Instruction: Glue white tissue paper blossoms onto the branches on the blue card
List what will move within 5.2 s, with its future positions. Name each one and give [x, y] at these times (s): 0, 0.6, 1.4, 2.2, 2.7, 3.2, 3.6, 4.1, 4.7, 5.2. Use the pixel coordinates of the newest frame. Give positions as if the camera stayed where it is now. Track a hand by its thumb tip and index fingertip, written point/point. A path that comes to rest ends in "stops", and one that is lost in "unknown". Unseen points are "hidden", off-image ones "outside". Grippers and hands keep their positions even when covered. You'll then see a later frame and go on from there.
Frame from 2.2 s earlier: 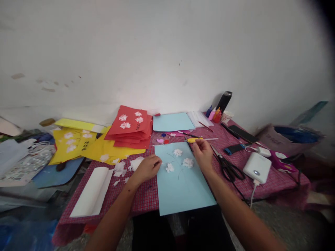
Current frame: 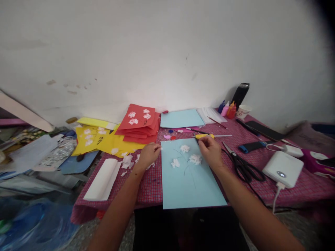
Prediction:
thin wooden pencil: hidden hidden hidden hidden [223, 168] [216, 157] [184, 131] [196, 140] [199, 140] [201, 140]
small white tissue petal: hidden [129, 160] [163, 147] [166, 150] stops
left hand: [160, 149]/[163, 149] [130, 165]/[131, 161] [160, 149]/[162, 150] [146, 158]/[149, 157] [148, 158]/[150, 156] [143, 155]/[147, 153] [140, 155]/[145, 154] [137, 154]/[142, 153] [147, 164]/[148, 158] [145, 160]/[147, 158]
right hand: [201, 142]/[200, 142] [197, 144]/[196, 143] [199, 143]/[198, 143] [207, 135]/[208, 136] [221, 172]/[224, 171] [215, 161]/[206, 159] [185, 136]/[182, 130] [188, 139]/[186, 140] [189, 138]/[188, 139] [191, 138]/[189, 138]

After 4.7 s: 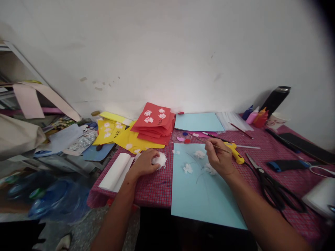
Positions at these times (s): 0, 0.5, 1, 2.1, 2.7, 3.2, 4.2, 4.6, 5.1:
thin wooden pencil: [218, 148] [220, 147] [221, 147] [204, 144] [198, 146] [198, 147] [199, 144] stops
white tissue paper piece: hidden hidden hidden [183, 140] [184, 144] [184, 144] [186, 145] [186, 147] [187, 148]
right hand: [207, 144]/[206, 144] [209, 144]/[207, 143] [210, 143]/[208, 142] [204, 145]/[201, 141] [198, 149]/[195, 148] [197, 149]/[194, 148] [200, 142]/[199, 143] [198, 143]/[198, 147] [197, 145]/[197, 146]

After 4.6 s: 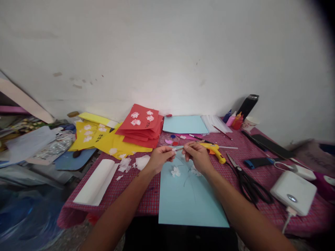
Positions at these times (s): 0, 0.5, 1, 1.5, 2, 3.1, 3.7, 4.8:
white tissue paper piece: [174, 150] [175, 151] [175, 151] [175, 150] [174, 151] [165, 154] stops
white tissue paper piece: hidden hidden hidden hidden hidden hidden [150, 161] [155, 155]
left hand: [176, 152]/[175, 152] [177, 153]/[177, 153] [176, 152]/[175, 151] [175, 151]/[175, 151] [175, 151]/[174, 151] [153, 145]/[156, 143] [146, 165]/[152, 161] [153, 152]/[155, 154]

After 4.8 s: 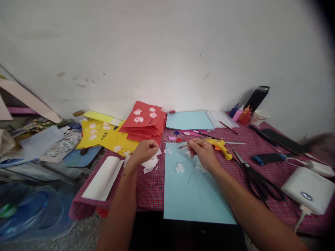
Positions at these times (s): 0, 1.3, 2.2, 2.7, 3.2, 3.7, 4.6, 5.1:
white tissue paper piece: [158, 151] [171, 150] [175, 148] [178, 151] [179, 153] [179, 153] [176, 149] [171, 147]
left hand: [156, 149]/[158, 151] [172, 146]/[173, 144] [176, 148]/[175, 144] [179, 152]/[179, 146] [181, 156]/[181, 149] [182, 157]/[183, 150] [177, 152]/[179, 147] [169, 149]/[174, 144]
right hand: [190, 141]/[189, 147] [185, 147]/[182, 148] [187, 145]/[185, 146] [186, 145]/[187, 150] [186, 147]/[187, 151] [185, 147]/[187, 152] [186, 144]/[184, 149] [191, 141]/[189, 145]

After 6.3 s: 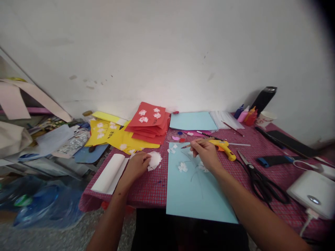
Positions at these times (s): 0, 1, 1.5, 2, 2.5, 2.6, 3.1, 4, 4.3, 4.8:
white tissue paper piece: hidden hidden [151, 158] [159, 147] [174, 153] [175, 154] [175, 154] [176, 155] [177, 157] [178, 157]
left hand: [149, 159]/[151, 161] [147, 160]/[151, 158] [150, 159]/[151, 164] [156, 146]/[156, 147] [173, 150]/[172, 152] [173, 151]/[173, 152] [173, 151]/[174, 153] [176, 156]/[175, 153] [177, 156]/[177, 154] [178, 157]/[178, 156]
right hand: [192, 142]/[192, 148] [192, 142]/[192, 147] [192, 142]/[192, 147] [193, 142]/[192, 145] [189, 146]/[187, 150] [188, 147]/[186, 150] [188, 147]/[186, 149] [187, 148]/[186, 150] [186, 150]/[185, 151] [186, 151]/[185, 150]

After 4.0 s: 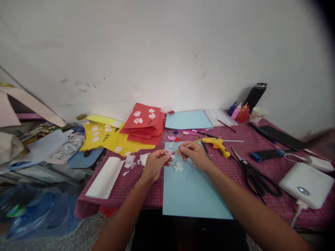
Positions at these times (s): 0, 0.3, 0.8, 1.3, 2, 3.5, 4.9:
white tissue paper piece: hidden hidden hidden hidden hidden [150, 161] [170, 162]
left hand: [171, 156]/[170, 153] [172, 156]/[172, 154] [173, 157]/[173, 156] [173, 157]/[173, 157] [174, 158]/[173, 157] [153, 163]/[149, 164] [168, 159]/[165, 159]

